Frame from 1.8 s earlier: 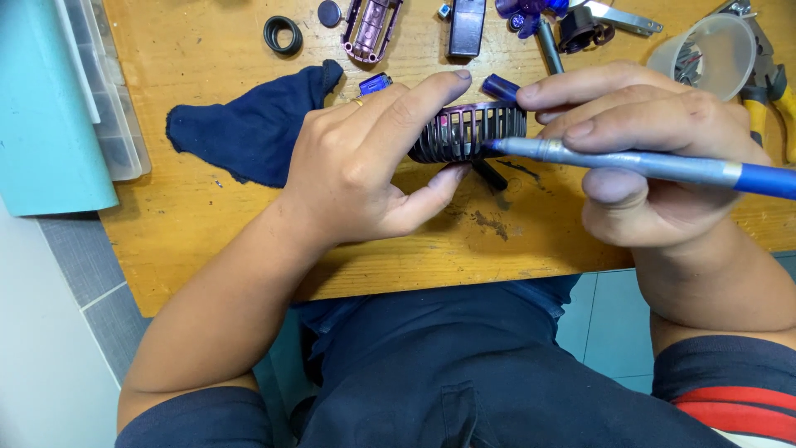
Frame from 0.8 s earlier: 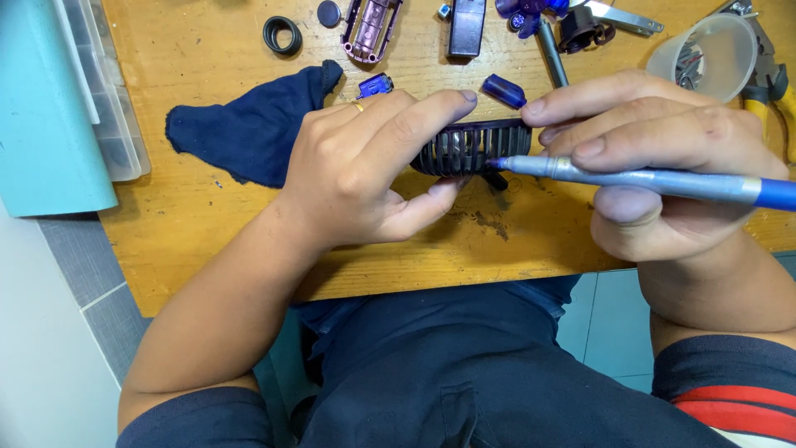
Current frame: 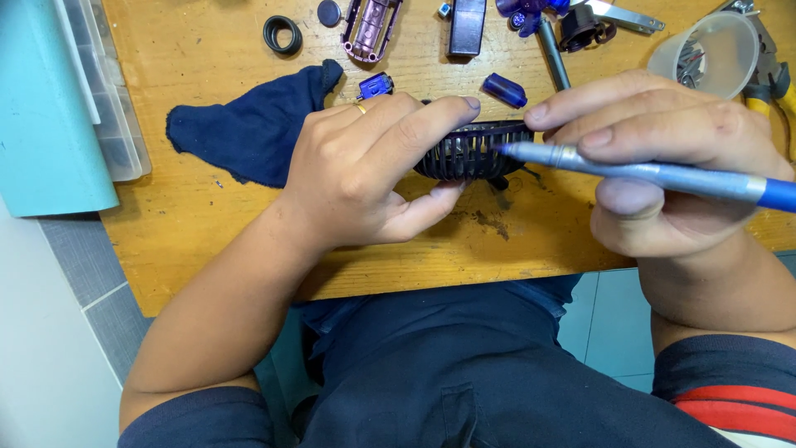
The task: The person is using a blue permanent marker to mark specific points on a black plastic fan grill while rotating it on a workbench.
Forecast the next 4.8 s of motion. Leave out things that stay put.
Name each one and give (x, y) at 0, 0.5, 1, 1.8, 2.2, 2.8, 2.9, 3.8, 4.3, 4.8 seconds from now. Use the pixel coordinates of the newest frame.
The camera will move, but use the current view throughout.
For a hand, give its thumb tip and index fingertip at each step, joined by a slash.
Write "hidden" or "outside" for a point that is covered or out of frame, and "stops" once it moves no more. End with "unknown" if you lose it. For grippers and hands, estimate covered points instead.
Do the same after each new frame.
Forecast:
black plastic fan grill: (474, 151) (474, 152) (475, 152) (473, 149) (475, 150) (472, 150) (471, 148) (469, 141) (468, 134) (467, 130)
blue and silver permanent marker: (672, 175) (672, 182) (675, 173) (687, 170) (684, 182) (686, 164) (681, 179) (679, 166) (670, 178) (661, 176)
left hand: (454, 166)/(465, 108) (453, 168)/(462, 112) (455, 165)/(466, 110) (458, 160)/(460, 108) (460, 162)/(461, 110) (461, 164)/(459, 108) (460, 161)/(457, 108) (462, 162)/(453, 100) (465, 161)/(451, 99) (464, 164)/(445, 93)
right hand: (606, 182)/(579, 144) (605, 197)/(577, 154) (622, 187)/(600, 140) (641, 184)/(614, 134) (626, 192)/(596, 145) (644, 180)/(609, 130) (619, 197)/(586, 145) (648, 188)/(605, 139) (611, 201)/(570, 147) (604, 194)/(571, 147)

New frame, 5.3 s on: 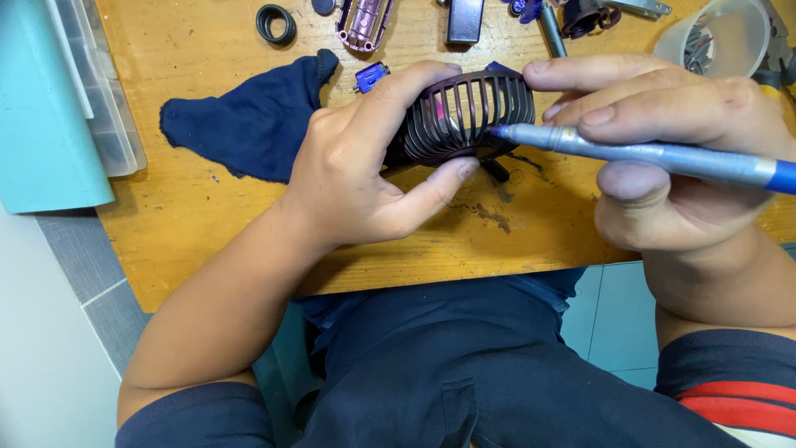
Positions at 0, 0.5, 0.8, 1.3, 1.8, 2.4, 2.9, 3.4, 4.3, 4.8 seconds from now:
blue and silver permanent marker: (667, 158) (662, 160) (652, 162) (656, 159) (648, 172) (653, 168) (638, 182) (657, 171) (670, 170) (683, 171)
left hand: (467, 158)/(444, 73) (464, 160)/(442, 65) (465, 158)/(441, 61) (466, 157)/(444, 57) (465, 154)/(445, 57) (465, 154)/(441, 57) (464, 155)/(441, 59) (465, 157)/(443, 57) (464, 160)/(445, 65) (464, 165)/(441, 78)
right hand: (616, 177)/(582, 122) (607, 175)/(574, 128) (597, 181)/(567, 129) (603, 174)/(576, 122) (578, 189)/(555, 133) (590, 183)/(563, 135) (573, 200)/(562, 143) (601, 185)/(580, 136) (596, 181)/(578, 132) (610, 183)/(581, 135)

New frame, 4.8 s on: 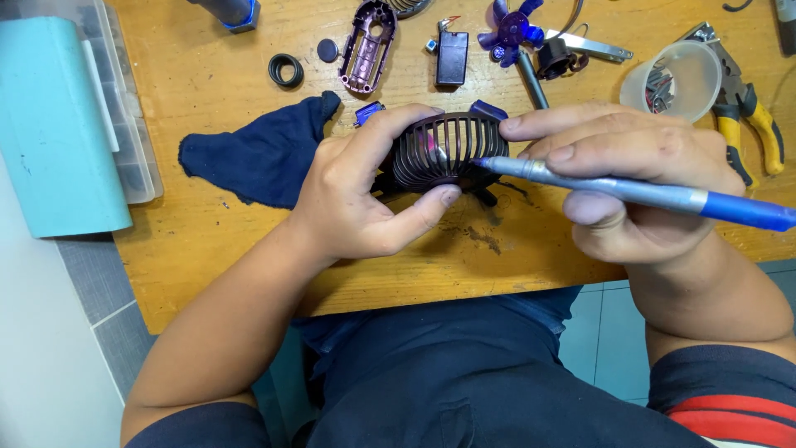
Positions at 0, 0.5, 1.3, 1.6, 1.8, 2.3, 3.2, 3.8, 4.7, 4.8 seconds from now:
black plastic fan grill: (450, 152) (450, 155) (454, 161) (455, 151) (454, 154) (455, 158) (457, 162) (459, 163) (410, 155) (406, 157)
blue and silver permanent marker: (637, 192) (641, 183) (661, 164) (657, 176) (649, 188) (640, 204) (649, 186) (653, 201) (608, 400) hidden
left hand: (453, 190)/(430, 115) (453, 191)/(428, 121) (459, 197)/(435, 126) (444, 178)/(435, 105) (442, 178)/(433, 106) (441, 184)/(436, 115) (446, 184)/(442, 121) (442, 183)/(443, 121) (413, 188)/(393, 124) (408, 190)/(385, 127)
right hand: (576, 202)/(552, 163) (590, 201)/(559, 157) (620, 180)/(580, 142) (611, 199)/(575, 153) (599, 203)/(565, 164) (582, 222)/(557, 175) (581, 195)/(569, 152) (594, 209)/(570, 169) outside outside

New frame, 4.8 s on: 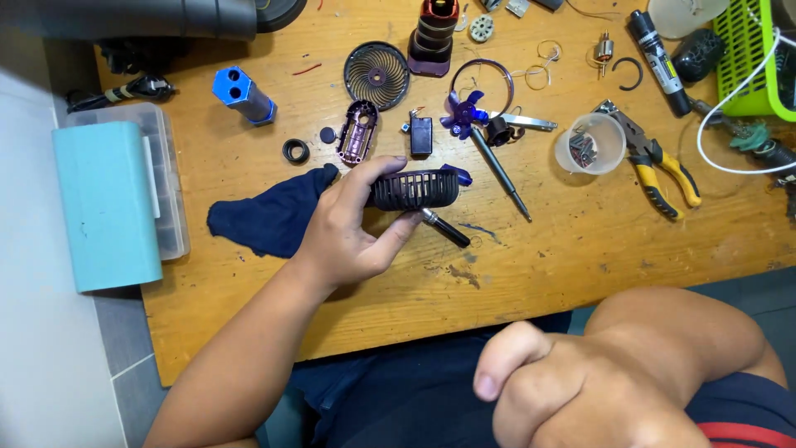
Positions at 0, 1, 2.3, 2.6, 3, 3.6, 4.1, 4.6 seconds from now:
black plastic fan grill: (414, 189) (449, 189) (451, 186) (455, 202) stops
blue and silver permanent marker: hidden hidden (653, 202) (624, 199) (602, 223) stops
left hand: (415, 217)/(398, 165) (445, 221)/(431, 160) (456, 223)/(430, 159) (460, 232)/(442, 176) (453, 224)/(438, 178) (450, 220)/(441, 182) (447, 218)/(439, 183) (453, 224)/(438, 178)
right hand: outside (540, 400)/(531, 416) (752, 224)/(599, 190) (550, 197)/(552, 167) (521, 220)/(523, 191) (519, 218)/(522, 192) (522, 220)/(521, 196) (520, 224)/(520, 201)

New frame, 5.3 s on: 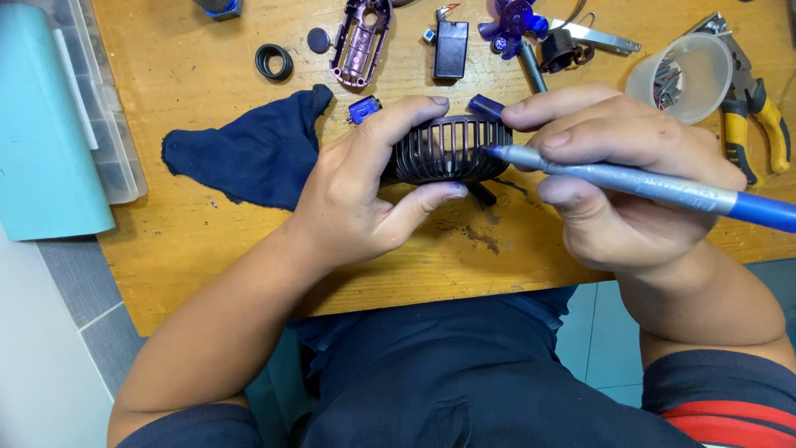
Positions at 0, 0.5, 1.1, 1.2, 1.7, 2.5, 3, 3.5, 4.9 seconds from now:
blue and silver permanent marker: (654, 187) (645, 196) (646, 189) (635, 194) (630, 201) (600, 216) (594, 219) (603, 220) (619, 216)
left hand: (457, 191)/(427, 106) (456, 194)/(426, 108) (457, 189)/(429, 97) (454, 186)/(425, 93) (454, 182)/(425, 89) (454, 177)/(424, 83) (454, 176)/(426, 82) (453, 173)/(421, 80) (454, 176)/(426, 85)
right hand: (552, 188)/(551, 146) (537, 197)/(539, 160) (553, 186)/(551, 152) (526, 185)/(533, 151) (528, 187)/(535, 152) (505, 204)/(514, 168) (499, 208)/(507, 170) (503, 207)/(516, 171) (518, 195)/(531, 161)

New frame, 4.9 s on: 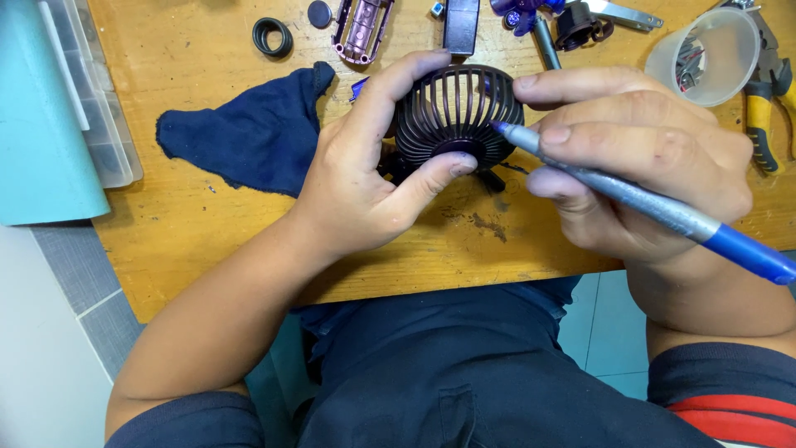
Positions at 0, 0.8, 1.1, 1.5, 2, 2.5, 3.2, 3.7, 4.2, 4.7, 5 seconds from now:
black plastic fan grill: (459, 119) (460, 125) (468, 130) (469, 136) (467, 143) (469, 149) (470, 157) (468, 155) stops
blue and silver permanent marker: (647, 202) (667, 208) (691, 180) (685, 198) (682, 210) (684, 214) (699, 199) (690, 211) (711, 198) (688, 208) (699, 203)
left hand: (466, 159)/(438, 59) (463, 170)/(434, 74) (467, 176)/(438, 86) (467, 177)/(438, 94) (463, 175)/(441, 105) (456, 177)/(443, 112) (459, 181)/(447, 122) (463, 182)/(446, 117) (459, 177)/(435, 120) (456, 180)/(438, 127) (460, 183)/(439, 129)
right hand: (536, 179)/(551, 142) (546, 188)/(560, 160) (582, 171)/(596, 134) (571, 187)/(580, 152) (564, 196)/(579, 163) (558, 207)/(571, 172) (574, 190)/(592, 156) (561, 191)/(574, 159) (583, 186)/(593, 152) (564, 195)/(577, 158) (577, 191)/(587, 152)

